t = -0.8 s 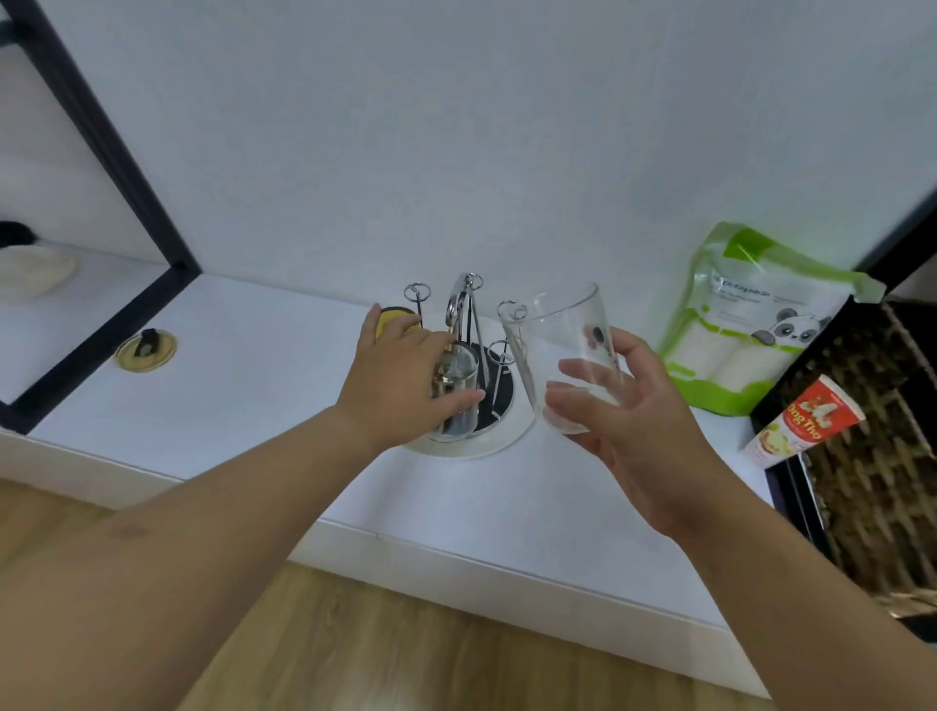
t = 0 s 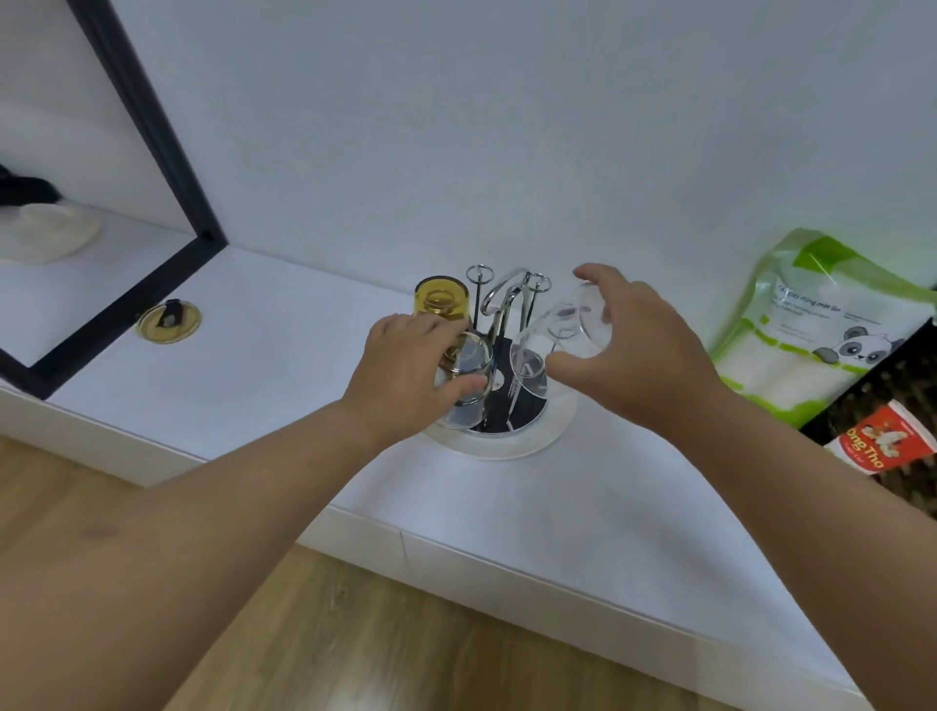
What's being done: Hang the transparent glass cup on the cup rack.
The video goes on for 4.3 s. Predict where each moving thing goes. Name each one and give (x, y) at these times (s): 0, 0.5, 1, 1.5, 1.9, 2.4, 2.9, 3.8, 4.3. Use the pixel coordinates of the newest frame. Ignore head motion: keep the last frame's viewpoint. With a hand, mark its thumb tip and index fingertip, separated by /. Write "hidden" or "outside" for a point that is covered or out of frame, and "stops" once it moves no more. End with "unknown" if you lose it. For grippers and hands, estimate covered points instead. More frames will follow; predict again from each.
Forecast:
transparent glass cup: (559, 340) (506, 356) (501, 377) (499, 380) (508, 382) (534, 380) hidden hidden hidden
metal cup rack with round white base: (501, 374) (481, 369) (477, 376) (479, 377) (482, 377) (500, 371) (486, 352) (469, 358) (470, 358)
smoky gray glass cup: (464, 377) (450, 367) (446, 366) (446, 368) (449, 369) (473, 382) (482, 380) (470, 380) (470, 379)
amber glass cup: (442, 302) (442, 302) (442, 302) (442, 302) (442, 302) (442, 302) (435, 329) stops
left hand: (487, 373)/(465, 320) (466, 364)/(445, 309) (462, 361)/(440, 306) (463, 360)/(440, 307) (467, 364)/(441, 309) (465, 383)/(460, 335) (438, 335)/(420, 274) (442, 334)/(426, 288) (444, 333)/(428, 285)
right hand: (546, 358)/(574, 271) (495, 375)/(508, 271) (484, 402)/(503, 282) (484, 404)/(510, 290) (484, 397)/(514, 287) (500, 421)/(540, 312) (453, 390)/(499, 318) (450, 394)/(488, 344) (451, 395)/(490, 340)

